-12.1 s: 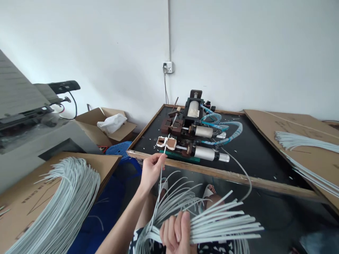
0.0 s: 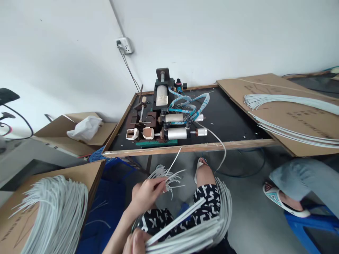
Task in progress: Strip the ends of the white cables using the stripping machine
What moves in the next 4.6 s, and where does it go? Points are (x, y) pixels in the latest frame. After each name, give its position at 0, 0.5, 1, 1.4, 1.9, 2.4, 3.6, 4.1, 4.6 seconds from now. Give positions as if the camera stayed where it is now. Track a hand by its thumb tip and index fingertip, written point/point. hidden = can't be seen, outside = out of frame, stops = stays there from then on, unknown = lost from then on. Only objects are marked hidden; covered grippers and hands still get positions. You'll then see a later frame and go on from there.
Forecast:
coiled bundle of white cables: (177, 241) (179, 234) (179, 206) (176, 204) (173, 208) (174, 209) (178, 208) (174, 215) (174, 208)
left hand: (167, 182)/(170, 191) (174, 190)/(177, 196) (164, 205)/(163, 208) (156, 182)/(160, 192) (136, 152)/(144, 157) (140, 143)/(145, 150) (141, 162)/(145, 163) (162, 180)/(165, 185) unknown

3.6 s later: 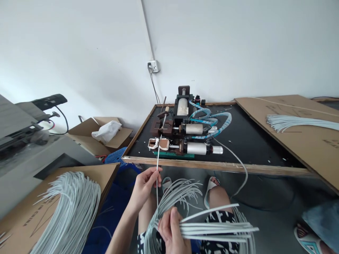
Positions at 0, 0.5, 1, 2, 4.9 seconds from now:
coiled bundle of white cables: (195, 231) (190, 238) (192, 228) (194, 240) (189, 235)
left hand: (160, 171)/(162, 172) (178, 194)/(180, 200) unknown
right hand: (175, 207)/(164, 232) (166, 213)/(154, 241) (162, 212)/(157, 226) (180, 213)/(169, 236) (155, 214)/(146, 223)

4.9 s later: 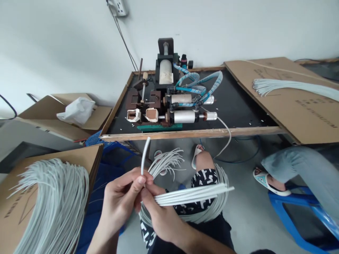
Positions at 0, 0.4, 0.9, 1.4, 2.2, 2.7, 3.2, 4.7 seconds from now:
coiled bundle of white cables: (179, 197) (183, 189) (185, 190) (185, 190) (183, 199) (182, 202) (183, 200) (179, 199)
left hand: (144, 177)/(149, 182) (140, 141)/(144, 146) (146, 130)/(150, 139) (143, 129)/(147, 137) (143, 136)/(146, 139) (164, 160)/(169, 156) (174, 177)/(173, 186) (144, 135)/(144, 142)
right hand: (144, 187)/(136, 196) (169, 174)/(160, 175) (169, 175)/(161, 179) (169, 175)/(160, 181) (164, 181)/(152, 191) (156, 185)/(145, 197) (157, 183)/(151, 181) (166, 179)/(152, 181)

